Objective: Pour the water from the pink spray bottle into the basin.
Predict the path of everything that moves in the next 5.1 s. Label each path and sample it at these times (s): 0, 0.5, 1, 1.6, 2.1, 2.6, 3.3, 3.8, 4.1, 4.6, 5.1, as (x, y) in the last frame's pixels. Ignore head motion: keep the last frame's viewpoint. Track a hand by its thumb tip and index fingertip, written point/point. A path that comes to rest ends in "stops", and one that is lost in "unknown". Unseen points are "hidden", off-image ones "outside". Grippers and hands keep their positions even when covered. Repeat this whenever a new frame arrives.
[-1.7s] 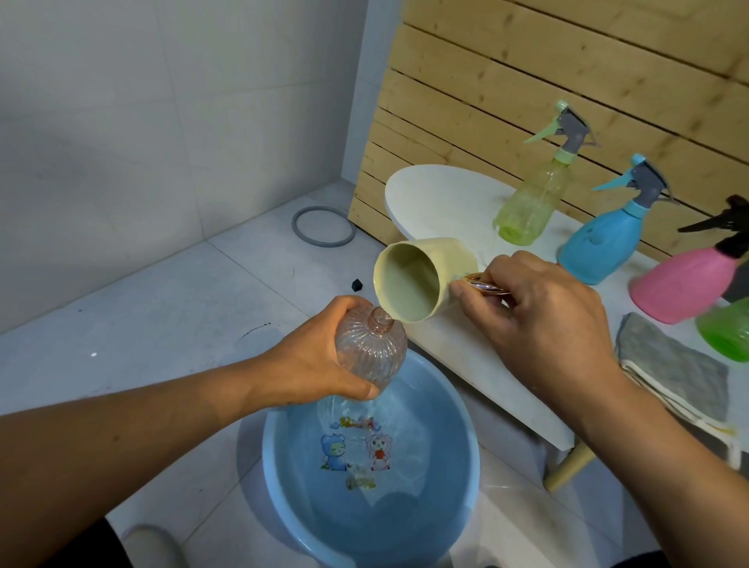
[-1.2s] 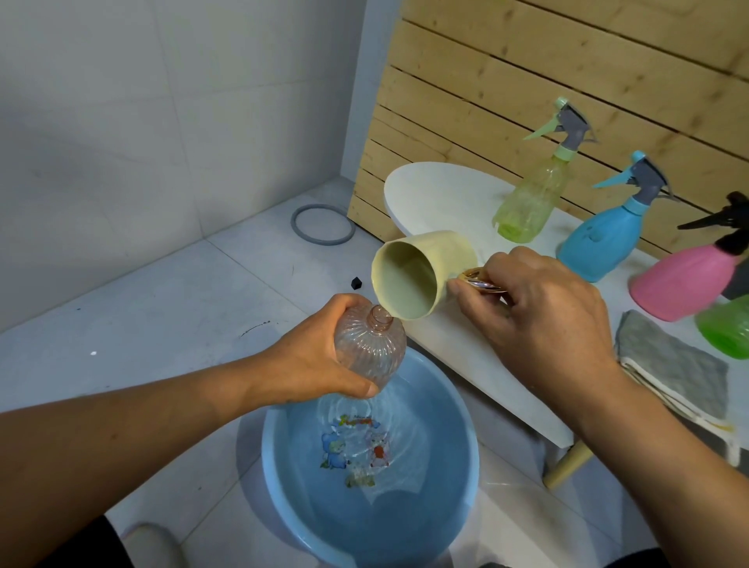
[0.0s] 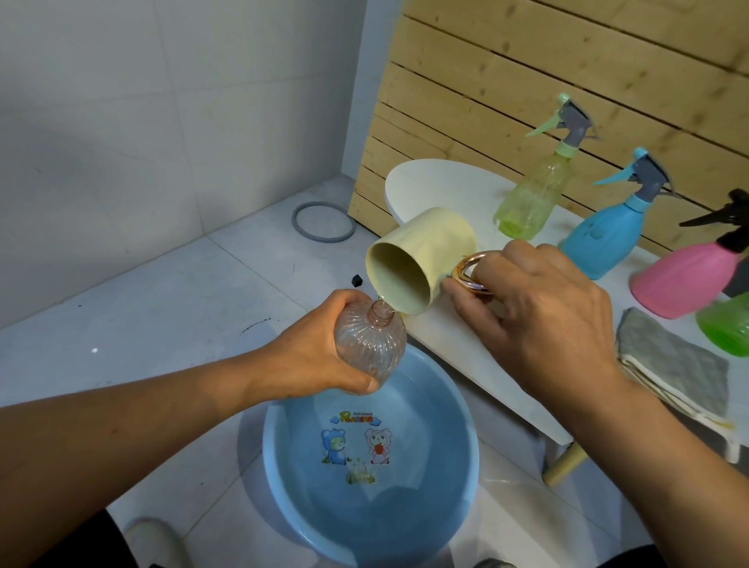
cream mug with ring handle: (419, 260) (417, 257) (426, 274) (398, 394) (393, 414) (375, 415) (430, 311) (422, 282) (417, 283) stops
clear pink ribbed bottle: (371, 340) (371, 338) (366, 333) (359, 339) (362, 335) (352, 336) (357, 331) (363, 335) stops
left hand: (377, 388)/(373, 300) (378, 386)/(373, 298) (375, 380)/(368, 293) (368, 384)/(365, 303) (371, 378)/(365, 303) (362, 380)/(357, 300) (365, 380)/(361, 295) (372, 382)/(367, 296) stops
right hand: (455, 277)/(483, 288) (453, 282)/(478, 288) (465, 263)/(480, 301) (423, 387)/(422, 402) (419, 432)/(406, 415) (409, 414)/(419, 423) (469, 300)/(489, 327) (466, 271)/(487, 298) (463, 272)/(493, 305) (460, 277)/(496, 312) (459, 273)/(494, 311)

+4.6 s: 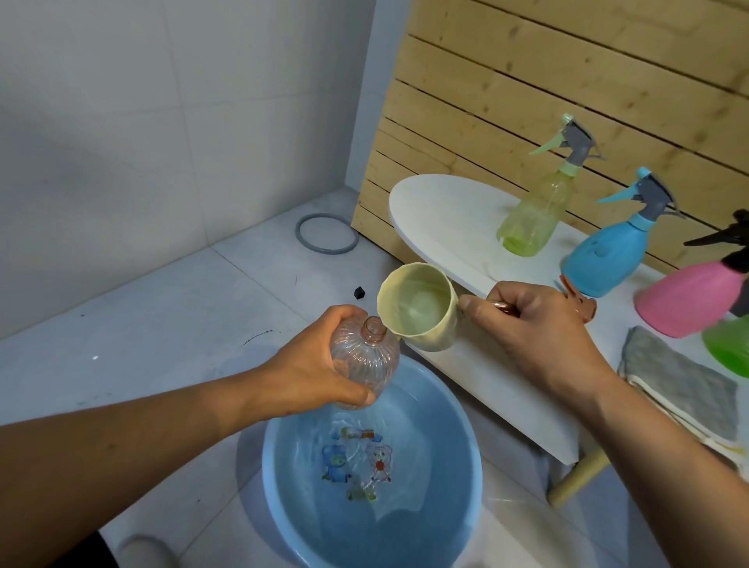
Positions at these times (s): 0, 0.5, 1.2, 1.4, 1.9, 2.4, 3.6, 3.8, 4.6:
cream mug with ring handle: (419, 307) (418, 304) (419, 301) (420, 301) (420, 301) (421, 301) (425, 299) (425, 299) (408, 361)
right hand: (464, 297)/(501, 333) (463, 294)/(499, 333) (463, 293)/(499, 329) (464, 295)/(500, 329) (463, 296)/(497, 326) (461, 298)/(499, 331) (460, 298)/(495, 328) (460, 297)/(497, 328) (439, 353)/(452, 381)

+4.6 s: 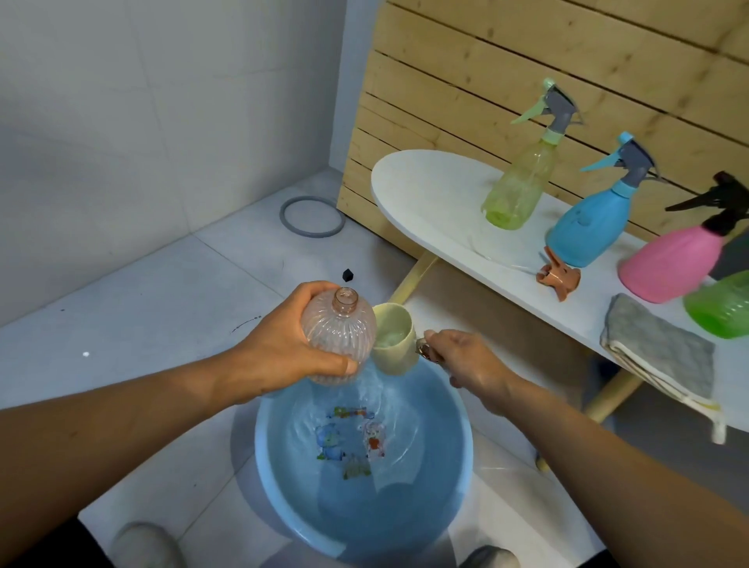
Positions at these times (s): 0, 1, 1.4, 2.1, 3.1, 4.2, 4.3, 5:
cream mug with ring handle: (394, 338) (398, 338) (410, 326) (447, 176) (440, 189) stops
clear pink ribbed bottle: (339, 331) (337, 332) (344, 326) (375, 293) (379, 301) (412, 296) (410, 294) (404, 295)
orange-pink spray head with tube: (558, 276) (558, 276) (558, 276) hidden hidden (571, 255) (566, 252) (587, 240)
left hand: (355, 368)/(342, 289) (353, 366)/(337, 288) (359, 361)/(346, 284) (392, 328)/(377, 253) (394, 339)/(384, 262) (431, 331)/(418, 259) (431, 328)/(414, 255) (422, 331)/(409, 256)
right hand: (425, 329)/(438, 356) (433, 380)/(433, 380) (447, 319)/(452, 338) (493, 174)/(479, 196) (481, 200)/(471, 216) (539, 267)/(560, 270) (538, 260)/(557, 262) (560, 241)/(573, 259)

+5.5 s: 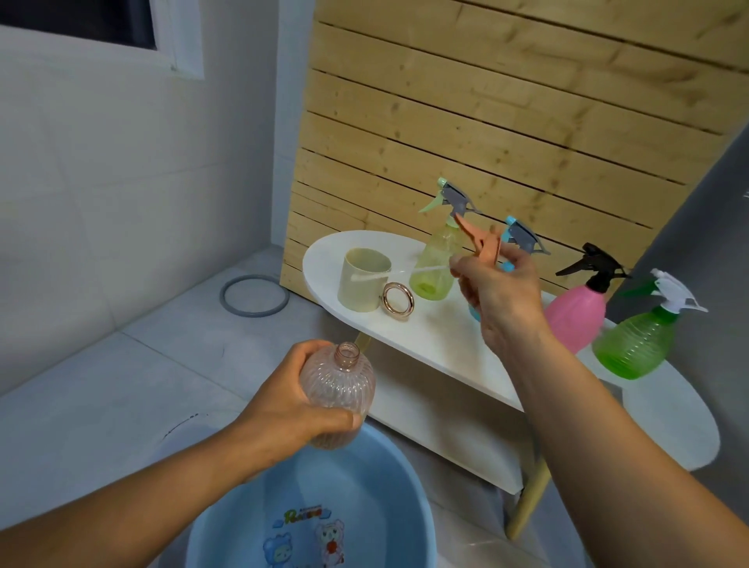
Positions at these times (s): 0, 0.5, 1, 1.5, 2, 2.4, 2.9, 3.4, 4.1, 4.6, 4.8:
clear pink ribbed bottle: (338, 390) (328, 392) (329, 394) (337, 404) (337, 412) (333, 401) (329, 399) (327, 397) (329, 401) (322, 395) (322, 396)
orange-pink spray head with tube: (483, 242) (461, 205) (374, 274) (342, 332) (343, 350) (330, 324) (330, 322) (331, 321) (338, 320) (324, 318) (333, 314)
left hand: (360, 423)/(339, 348) (347, 426)/(325, 347) (350, 425)/(326, 349) (357, 435)/(336, 354) (356, 449)/(344, 352) (353, 430)/(328, 351) (351, 425)/(326, 347) (350, 423)/(326, 345) (351, 430)/(331, 351) (348, 420)/(323, 344) (347, 419)/(326, 344)
right hand: (453, 258)/(489, 242) (427, 253)/(482, 176) (361, 321)/(378, 240) (338, 374)/(332, 319) (342, 386)/(324, 341) (325, 363)/(337, 324) (339, 360)/(333, 350) (329, 369)/(332, 346) (314, 373)/(344, 349) (319, 363)/(330, 345) (312, 361)/(341, 346)

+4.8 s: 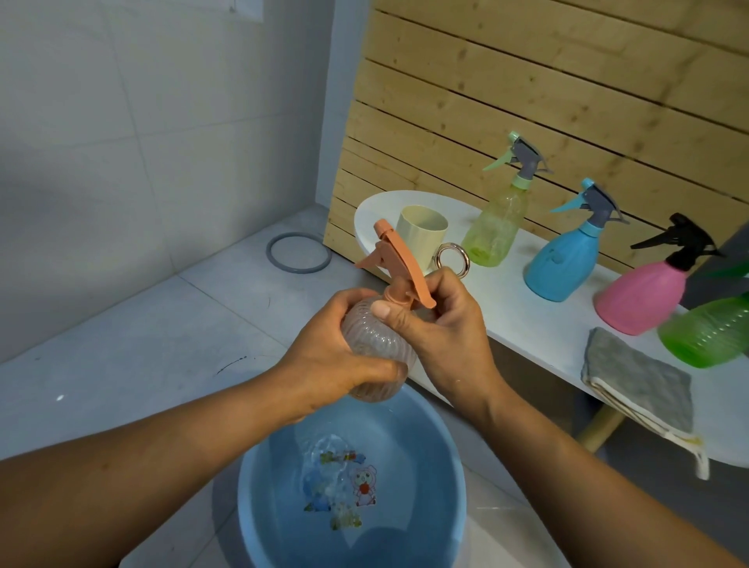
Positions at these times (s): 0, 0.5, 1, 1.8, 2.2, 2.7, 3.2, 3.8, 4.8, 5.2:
clear pink ribbed bottle: (378, 344) (381, 342) (379, 342) (371, 328) (370, 330) (392, 329) (382, 322) (434, 231) (447, 163) (438, 193)
orange-pink spray head with tube: (398, 262) (401, 262) (403, 264) (405, 257) (404, 259) (405, 237) (394, 250) (454, 140) (461, 98) (451, 139)
left hand: (402, 369)/(383, 295) (406, 368)/(382, 291) (402, 367)/(380, 292) (418, 355)/(372, 288) (417, 353)/(368, 288) (397, 374)/(404, 287) (421, 368)/(374, 290) (480, 276)/(420, 204) (445, 179)/(437, 144) (435, 206)/(432, 171)
right hand: (375, 307)/(403, 296) (390, 305)/(392, 296) (386, 308)/(390, 293) (371, 295)/(390, 289) (371, 289)/(382, 286) (391, 276)/(394, 271) (381, 290)/(396, 283) (460, 140)/(465, 144) (460, 86)/(470, 94) (450, 128)/(462, 129)

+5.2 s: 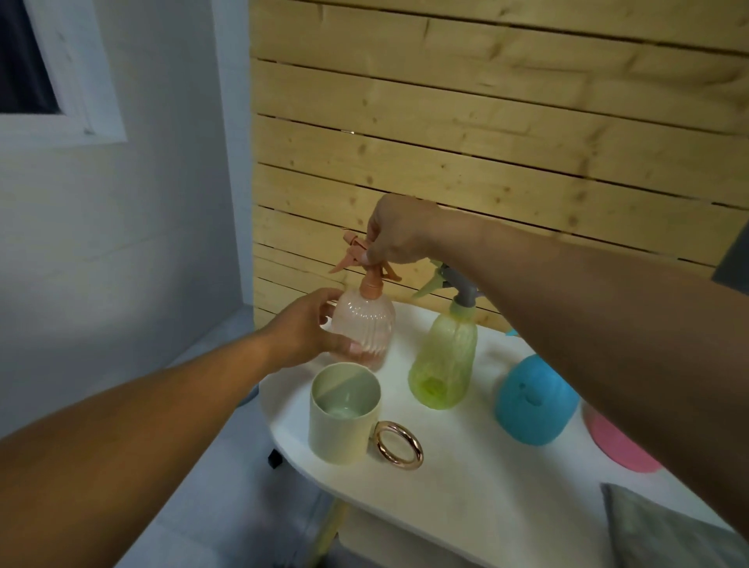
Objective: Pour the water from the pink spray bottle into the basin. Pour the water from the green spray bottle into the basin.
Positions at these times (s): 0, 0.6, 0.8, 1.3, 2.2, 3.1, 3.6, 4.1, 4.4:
clear pink ribbed bottle: (363, 329) (369, 338) (368, 337) (369, 338) (372, 343) stops
orange-pink spray head with tube: (364, 260) (368, 275) stops
light green translucent spray bottle: (445, 353) (445, 353) (445, 353) (445, 353) (457, 324) outside outside outside outside
left hand: (362, 351)/(351, 298) (365, 353)/(362, 311) (367, 352)/(363, 312) (363, 352)/(354, 310) (403, 329)/(393, 294) outside outside outside outside
right hand: (358, 256)/(373, 252) (365, 270)/(373, 258) (366, 276)/(375, 265) (368, 260)/(387, 257) (461, 257)/(476, 251) outside outside outside outside

